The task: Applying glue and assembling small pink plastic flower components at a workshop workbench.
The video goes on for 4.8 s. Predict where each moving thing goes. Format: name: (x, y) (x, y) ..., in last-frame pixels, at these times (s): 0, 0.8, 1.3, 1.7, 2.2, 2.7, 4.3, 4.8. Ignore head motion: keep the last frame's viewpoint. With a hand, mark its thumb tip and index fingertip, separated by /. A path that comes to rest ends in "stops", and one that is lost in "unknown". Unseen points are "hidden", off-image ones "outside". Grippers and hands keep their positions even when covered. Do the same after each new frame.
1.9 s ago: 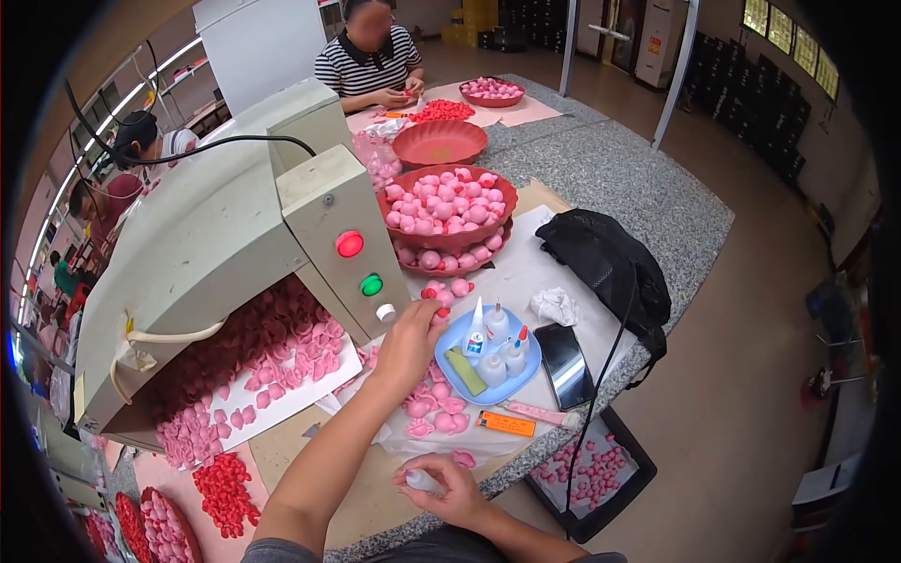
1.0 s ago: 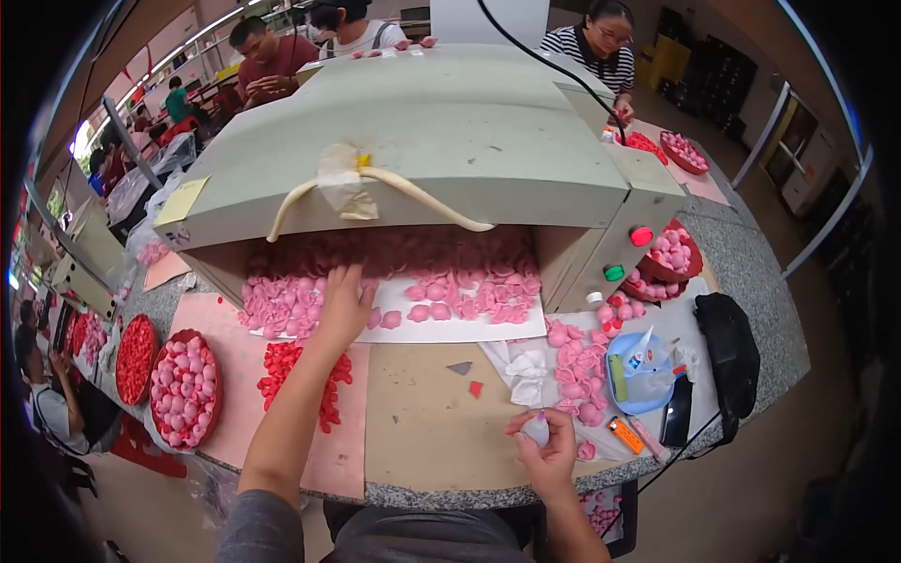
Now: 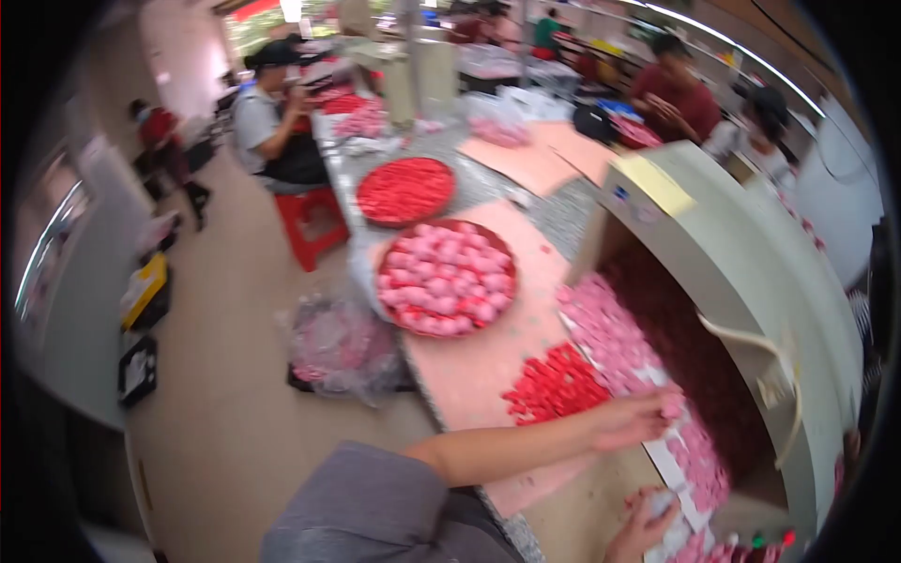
small glue bottle with purple nozzle: (659, 504) (631, 477) (631, 476) (657, 484) (660, 490) (679, 517) (658, 499) (656, 496)
pink plastic half shell: (670, 408) (617, 427) (619, 434) (630, 442) (631, 441) (650, 492) (619, 453) (617, 452)
left hand: (663, 395)/(674, 392) (615, 413)/(629, 416) (613, 423)/(627, 413) (619, 439)/(636, 428) (621, 440)/(637, 429) (638, 497)/(656, 487) (612, 444)/(626, 442) (612, 442)/(624, 440)
right hand: (642, 494)/(654, 486) (619, 477)/(637, 465) (618, 478)/(639, 461) (661, 491)/(659, 478) (666, 493)/(658, 483) (681, 530)/(677, 508) (656, 498)/(662, 494) (657, 494)/(657, 492)

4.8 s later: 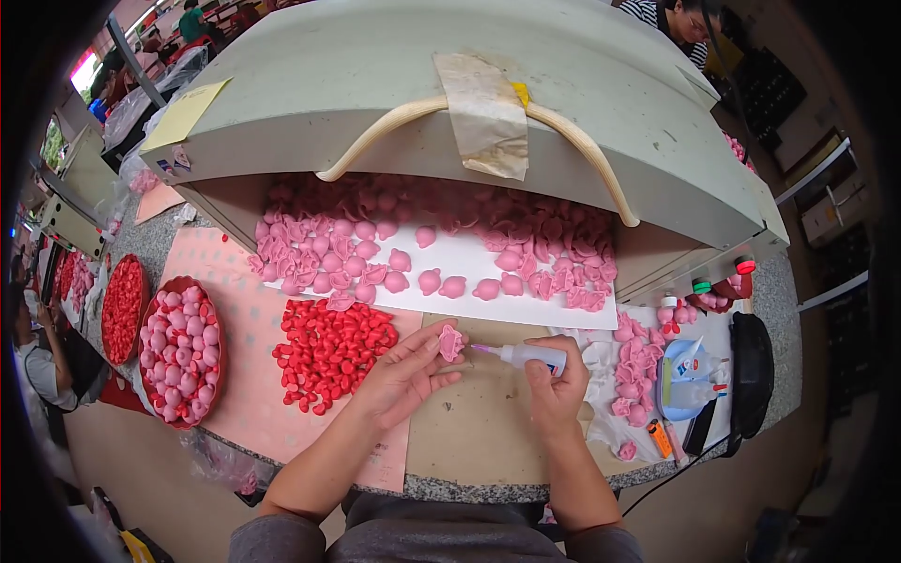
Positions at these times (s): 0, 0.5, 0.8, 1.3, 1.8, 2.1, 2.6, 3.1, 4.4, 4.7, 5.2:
small glue bottle with purple nozzle: (534, 358) (539, 352) (540, 341) (415, 327) (497, 358) (505, 353) (512, 346) (505, 349) (474, 363) (470, 362) (461, 363)
pink plastic half shell: (450, 343) (451, 342) (494, 441) (487, 493) (445, 336) (443, 331) (446, 335) (457, 343) (437, 352) (434, 348) (429, 348)
small red plastic piece: hidden hidden hidden hidden (471, 326) (470, 325) (477, 335) (473, 336) (451, 354) (448, 350) (440, 352)
left hand: (431, 343)/(450, 323) (433, 343)/(452, 322) (478, 421)/(508, 411) (476, 487)/(514, 485) (423, 337)/(446, 312) (424, 333)/(444, 311) (432, 340)/(447, 316) (446, 348)/(459, 324) (429, 352)/(444, 344) (420, 341)/(442, 341) (417, 345)/(436, 339)
right hand: (529, 359)/(534, 348) (533, 349)/(536, 343) (516, 345)/(532, 329) (400, 331)/(411, 316) (478, 338)/(487, 328) (474, 343)/(481, 332) (477, 343)/(475, 333) (468, 347)/(464, 340) (448, 364)/(444, 355) (442, 360)/(436, 357) (436, 363)/(434, 345)

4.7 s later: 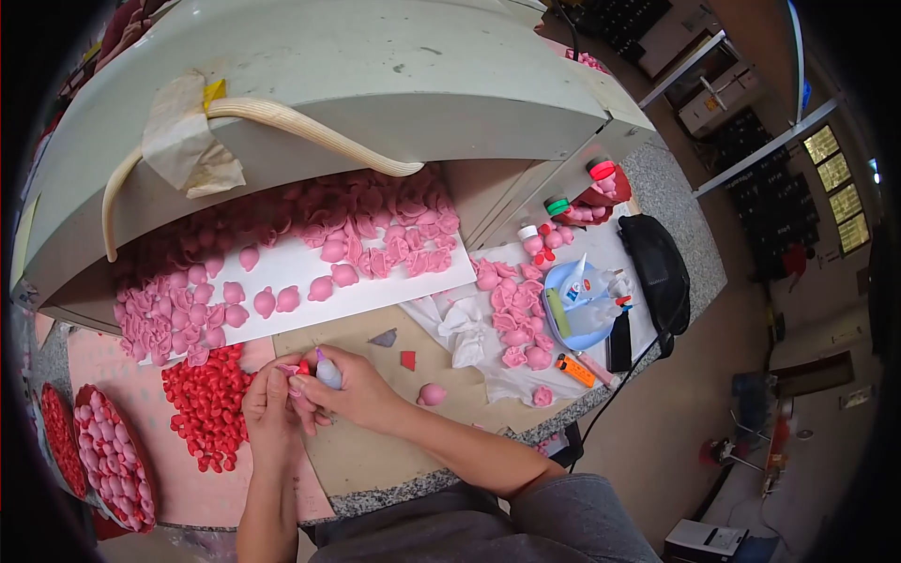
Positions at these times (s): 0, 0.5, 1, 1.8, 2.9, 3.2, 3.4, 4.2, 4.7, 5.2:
small glue bottle with purple nozzle: (328, 372) (323, 374) (321, 375) (325, 366) (361, 353) stops
pink plastic half shell: (290, 370) (288, 372) (285, 368) (233, 356) (311, 367) stops
small red plastic piece: (303, 367) (300, 372) (299, 369) (239, 368) (297, 370) stops
left hand: (273, 369)/(297, 359) (274, 373)/(292, 360) (265, 367)/(292, 358) (222, 367)/(226, 331) (278, 362)/(306, 346) stops
right hand: (299, 381)/(296, 379) (297, 385)/(292, 366) (294, 380)/(286, 368) (303, 370)/(303, 364) (343, 372)/(361, 339) stops

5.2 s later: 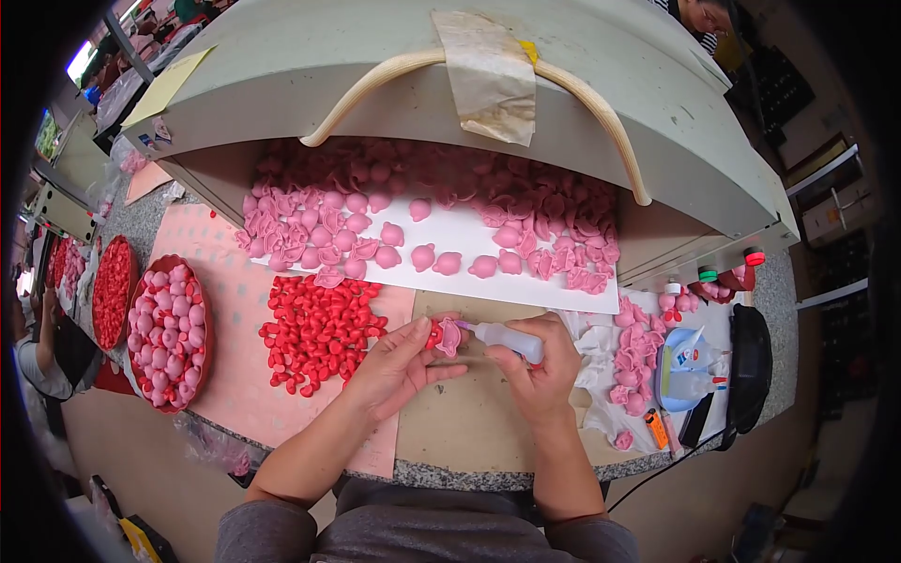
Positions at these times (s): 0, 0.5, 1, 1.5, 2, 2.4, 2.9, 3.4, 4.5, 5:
small glue bottle with purple nozzle: (510, 341) (510, 342) (513, 342) (515, 345) (517, 343) (518, 344) (516, 344) (508, 347) (508, 349) (578, 318)
pink plastic half shell: (449, 335) (447, 332) (445, 325) (448, 317) (445, 314) stops
left hand: (422, 319)/(454, 316) (421, 318)/(452, 313) (418, 319)/(446, 305) (424, 324)/(444, 296) (427, 324)/(443, 294) (426, 324)/(440, 294) stops
right hand: (482, 351)/(515, 326) (479, 354)/(514, 330) (482, 353)/(518, 328) (481, 354)/(520, 328) (484, 351)/(524, 326) (482, 353)/(524, 327) (482, 353)/(523, 328) (475, 359)/(515, 331) (479, 358)/(511, 335) (569, 326)/(577, 320)

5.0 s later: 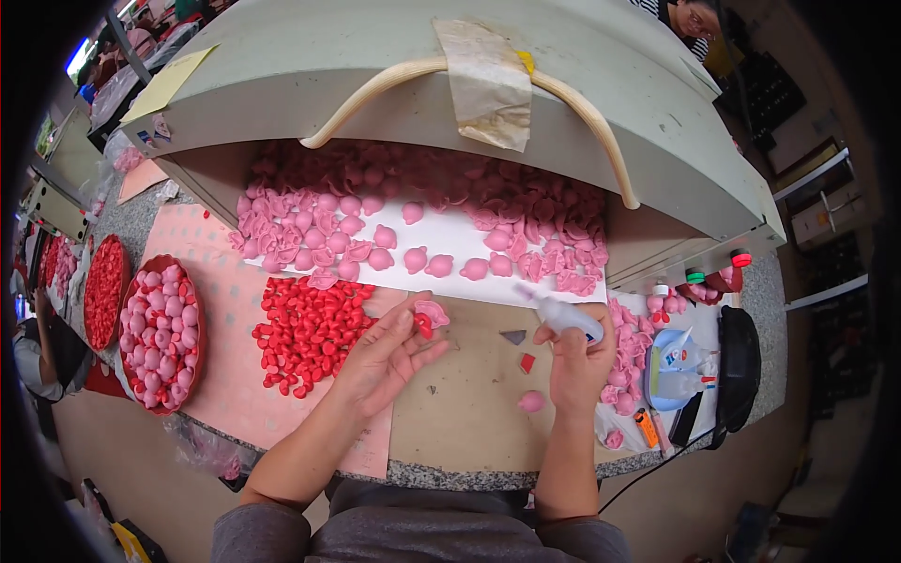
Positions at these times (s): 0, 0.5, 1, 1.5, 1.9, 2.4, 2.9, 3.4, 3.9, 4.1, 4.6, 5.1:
small glue bottle with purple nozzle: (567, 318) (579, 398) (558, 393) (517, 405) (514, 397) (523, 377) (509, 380) (514, 365) (506, 375) (501, 370) (480, 359) (483, 357)
pink plastic half shell: (432, 314) (419, 308) (425, 311) (431, 317) (448, 324) (464, 345) (465, 353) (476, 359) (465, 361) (457, 348) (426, 341) (430, 340)
small red plastic piece: (424, 325) (407, 317) (413, 319) (419, 325) (437, 333) (451, 350) (458, 361) (465, 367) (450, 358) hidden hidden hidden
pink plastic half shell: (531, 403) (531, 401) (529, 382) (496, 389) (498, 383) (479, 359) (467, 360) (472, 363) (460, 365) (453, 353) (424, 347) (429, 344)
left hand: (406, 316)/(427, 296) (389, 306)/(417, 291) (393, 307)/(422, 299) (401, 314)/(426, 303) (418, 322)/(443, 310) (435, 338)/(463, 327) (446, 347)/(467, 336) (457, 356)/(474, 347) (460, 369)/(467, 354) (445, 360)/(451, 343) (401, 352)/(406, 338) (405, 347)/(410, 334)
right hand: (559, 326)/(566, 320) (552, 395)/(561, 380) (536, 383)/(527, 374) (509, 395)/(513, 370) (504, 398)/(507, 369) (484, 374)/(490, 342) (475, 374)/(479, 345) (481, 372)/(476, 352) (467, 376)/(473, 347) (456, 367)/(464, 336) (442, 363)/(449, 334) (446, 360)/(449, 337)

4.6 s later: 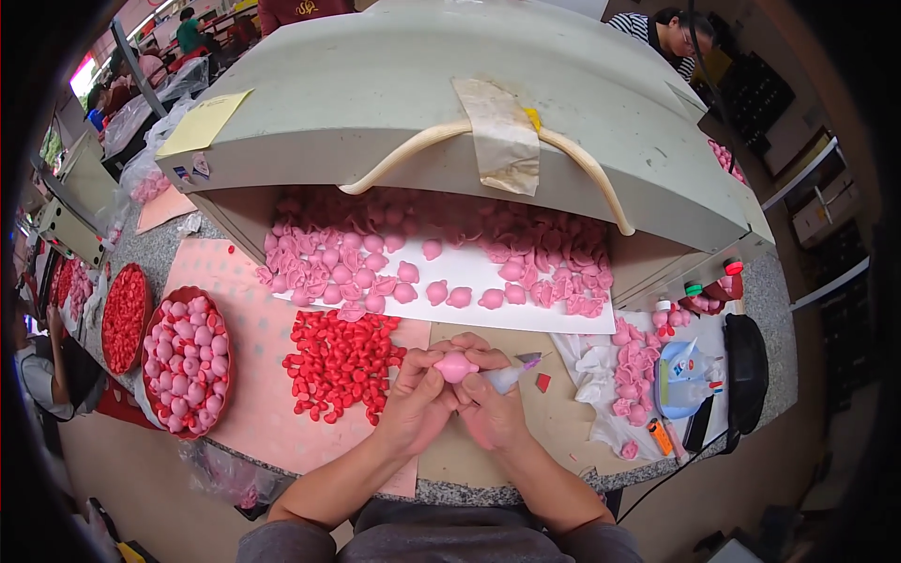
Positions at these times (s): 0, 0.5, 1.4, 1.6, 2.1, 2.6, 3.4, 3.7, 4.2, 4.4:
small glue bottle with purple nozzle: (503, 377) (505, 376) (507, 377) (507, 379) (604, 371) (555, 392) (518, 371) (520, 358) (509, 383) (504, 391)
pink plastic half shell: (453, 365) (457, 363) (457, 356) (456, 359) (450, 360) (468, 371) (466, 368) (475, 376) (466, 367) (451, 355)
pink plastic half shell: (455, 367) (458, 366) (459, 359) (457, 362) (451, 362) (469, 374) (467, 371) (476, 378) (467, 370) (452, 358)
crumpled white tissue: (595, 369) (595, 369) (595, 369) (595, 369) (589, 371) (509, 375) (484, 371) (492, 373) (486, 368) (469, 395)
left hand: (431, 375)/(435, 362) (434, 371)/(438, 359) (427, 363)/(438, 348) (448, 373)/(455, 346) (456, 376)/(452, 348) (472, 389)/(468, 358) (472, 386)/(466, 355) (481, 392)/(481, 365) (473, 386)/(467, 358) (461, 374)/(451, 345)
right hand: (469, 383)/(474, 357) (472, 381)/(474, 360) (469, 374)/(472, 352) (473, 373)/(473, 350) (590, 366)/(597, 353) (522, 380)/(531, 368) (487, 358)/(491, 364) (490, 347)/(497, 357) (485, 358)/(499, 367) (485, 372)/(495, 376)

